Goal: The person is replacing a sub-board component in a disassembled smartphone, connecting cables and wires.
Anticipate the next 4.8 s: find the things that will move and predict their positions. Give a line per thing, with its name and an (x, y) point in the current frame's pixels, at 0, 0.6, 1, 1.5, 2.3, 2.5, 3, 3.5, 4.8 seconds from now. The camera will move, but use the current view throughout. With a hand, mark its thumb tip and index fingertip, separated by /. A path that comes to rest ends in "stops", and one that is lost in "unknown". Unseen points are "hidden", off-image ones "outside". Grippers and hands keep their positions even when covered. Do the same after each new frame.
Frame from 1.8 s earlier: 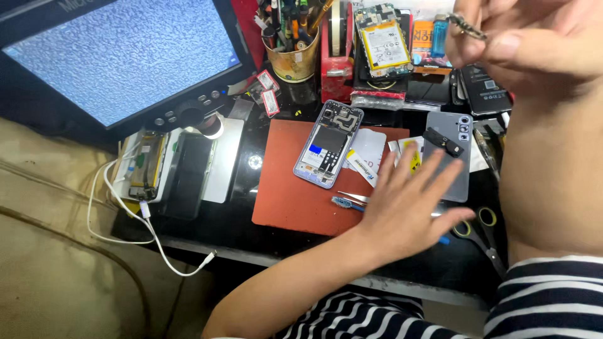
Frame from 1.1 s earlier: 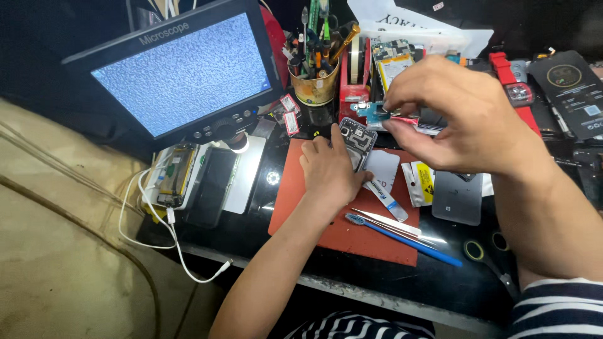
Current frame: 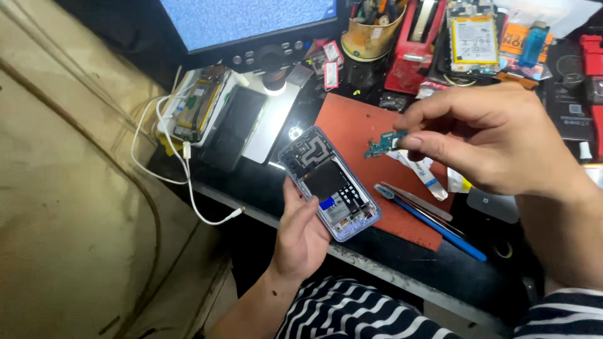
opened smartphone with exposed internals: (329, 184) (220, 208) (224, 209) (229, 207) (226, 206) (231, 197) (317, 174) (332, 205) (317, 212)
small teal sub-board: (387, 144) (324, 231) (316, 220) (315, 208) (298, 203) (304, 190) (347, 125) (330, 163) (318, 167)
left hand: (315, 198)/(310, 163) (268, 238)/(218, 185) (282, 243)/(210, 189) (293, 240)/(220, 192) (286, 231)/(210, 190) (288, 225)/(214, 186) (230, 194)/(276, 162) (326, 197)/(331, 167) (315, 193)/(323, 174)
right hand: (408, 142)/(408, 132) (340, 224)/(337, 214) (332, 209)/(345, 193) (326, 192)/(350, 185) (324, 187)/(339, 184) (319, 214)/(330, 181) (374, 139)/(371, 111) (353, 171)/(343, 156) (345, 175)/(336, 166)

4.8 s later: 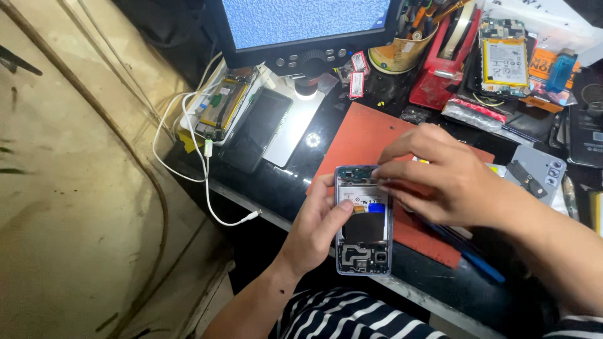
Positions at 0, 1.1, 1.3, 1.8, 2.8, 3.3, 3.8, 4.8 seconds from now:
opened smartphone with exposed internals: (364, 220) (363, 216) (362, 216) (358, 216) (358, 219) (358, 218) (356, 220) (351, 217)
small teal sub-board: (357, 175) (354, 173) (353, 172) (351, 171) (347, 175) (348, 174) (347, 176) (341, 174)
left hand: (349, 201)/(354, 182) (350, 202)/(354, 177) (349, 202)/(353, 176) (346, 202)/(350, 176) (345, 205)/(351, 179) (347, 204)/(352, 178) (346, 206)/(349, 178) (322, 184)/(342, 180)
right hand: (386, 185)/(376, 175) (389, 187)/(369, 174) (386, 186)/(368, 176) (384, 187)/(366, 174) (378, 184)/(360, 175) (381, 184)/(361, 170) (378, 182)/(360, 173) (409, 163)/(404, 152)

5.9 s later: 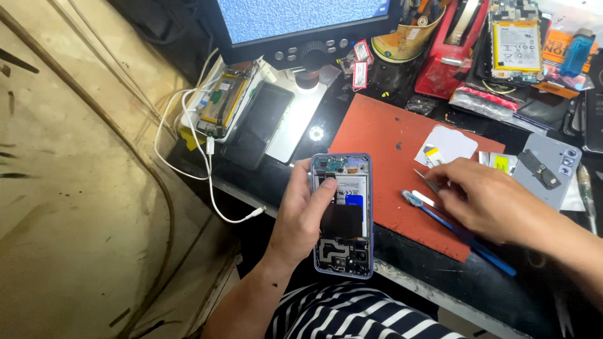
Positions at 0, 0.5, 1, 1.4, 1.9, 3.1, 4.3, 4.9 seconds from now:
small teal sub-board: (333, 166) (326, 164) (328, 164) (329, 170) (334, 173) (334, 176) (333, 174) (349, 165)
metal tweezers: (430, 183) (423, 184) (458, 178) (503, 170) (414, 187) (402, 199) (397, 200) (457, 181)
left hand: (331, 181)/(334, 166) (325, 178)/(330, 164) (330, 183)/(332, 167) (327, 184)/(333, 171) (325, 179)/(333, 191) (329, 175)/(335, 193) (322, 172)/(333, 183) (344, 160)/(357, 171)
right hand: (446, 193)/(427, 179) (428, 193)/(422, 173) (466, 223)/(440, 201) (476, 177)/(487, 167) (394, 192)/(396, 185) (390, 203)/(385, 198) (381, 202)/(375, 204) (434, 180)/(431, 174)

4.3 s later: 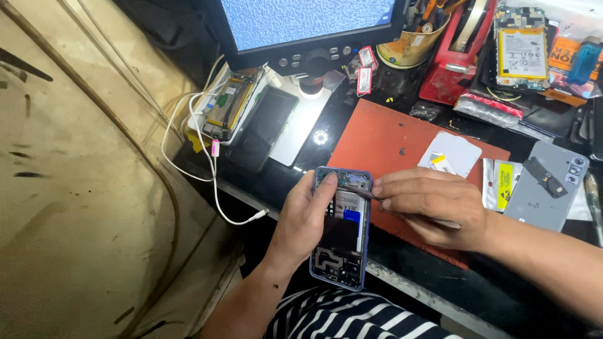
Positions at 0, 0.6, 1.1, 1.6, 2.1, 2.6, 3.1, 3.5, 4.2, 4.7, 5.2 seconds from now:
opened smartphone with exposed internals: (341, 228) (354, 218) (373, 188) (377, 180) (374, 183) (373, 190) (384, 207) (383, 210) (382, 213) (383, 216) (382, 220)
small teal sub-board: (337, 178) (353, 169) (372, 137) (377, 130) (374, 134) (373, 140) (385, 157) (381, 166) (379, 172) (379, 174) (379, 177)
metal tweezers: (400, 204) (461, 187) (448, 152) (444, 147) (438, 158) (523, 161) (424, 193) (416, 207) (415, 213) (417, 211) (428, 186)
left hand: (326, 176)/(337, 186) (348, 164)/(361, 175) (367, 131)/(381, 142) (370, 118)/(377, 140) (368, 121)/(373, 144) (370, 134)/(380, 144) (362, 157)/(363, 181) (360, 176)/(368, 187) (364, 186)/(366, 192) (364, 182)/(364, 195) (368, 184)/(370, 195)
right hand: (384, 207)/(378, 208) (438, 186)/(435, 180) (429, 152)/(429, 146) (422, 148)/(423, 145) (418, 157)/(413, 160) (493, 146)/(460, 143) (402, 173)/(400, 157) (410, 186)/(399, 162) (408, 190)/(396, 170) (402, 185)/(401, 170) (398, 182)/(399, 162)

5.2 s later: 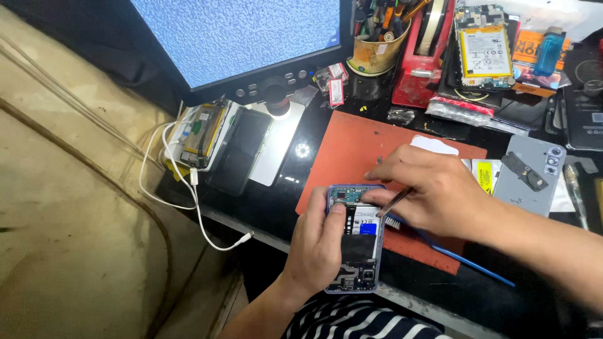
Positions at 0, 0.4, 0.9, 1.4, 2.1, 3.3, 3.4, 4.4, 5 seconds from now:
opened smartphone with exposed internals: (355, 239) (358, 241) (360, 241) (360, 241) (362, 241) (357, 240) (358, 239) (373, 201) (388, 194)
small teal sub-board: (348, 196) (351, 199) (351, 201) (350, 202) (351, 206) (349, 206) (349, 205) (362, 154) (380, 152)
metal tweezers: (396, 201) (393, 195) (396, 193) (396, 193) (398, 197) (389, 212) (390, 208) (477, 300) (442, 168)
left hand: (338, 204)/(342, 213) (341, 207)/(344, 216) (334, 209)/(347, 216) (332, 207)/(337, 224) (338, 208)/(339, 227) (337, 210)/(333, 227) (338, 210)/(333, 227) (349, 160)/(345, 180) (367, 160)/(376, 169)
right hand: (367, 199)/(366, 179) (370, 200)/(371, 193) (369, 201)/(376, 198) (368, 203)/(377, 198) (368, 206)/(377, 202) (366, 207)/(365, 197) (368, 206)/(367, 198) (490, 322)/(497, 298) (404, 150)/(401, 135)

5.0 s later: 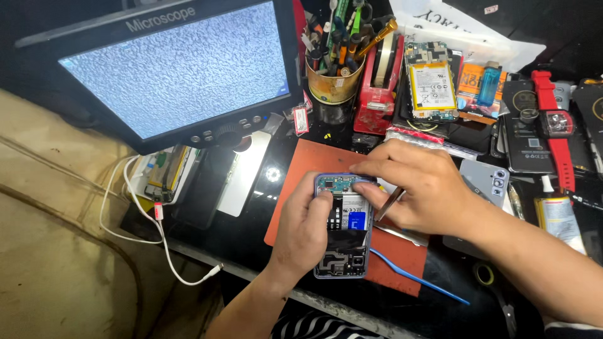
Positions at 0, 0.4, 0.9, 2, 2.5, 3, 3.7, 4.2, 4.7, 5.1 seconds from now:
opened smartphone with exposed internals: (344, 226) (341, 234) (344, 240) (347, 242) (352, 242) (353, 244) (346, 245) (346, 246) (345, 251) (342, 255)
small teal sub-board: (337, 185) (334, 192) (335, 198) (337, 203) (337, 202) (336, 203) (329, 205) stops
metal tweezers: (390, 202) (384, 216) (382, 221) (373, 226) (372, 219) (368, 231) (361, 250) (368, 249) (368, 243) (377, 236)
left hand: (325, 193)/(334, 201) (324, 201)/(331, 210) (323, 207)/(330, 214) (324, 212)/(331, 219) (346, 226)/(345, 194) (354, 237)/(349, 190) (342, 233)/(342, 201) (341, 236)/(339, 210) (337, 232)/(336, 202) (335, 235)/(336, 203)
right hand: (356, 185)/(353, 170) (354, 190)/(352, 177) (354, 202)/(351, 184) (349, 210)/(345, 189) (353, 203)/(343, 187) (347, 214)/(343, 191) (350, 221)/(338, 203) (342, 213)/(350, 198) (342, 208)/(346, 195) (349, 202)/(354, 196)

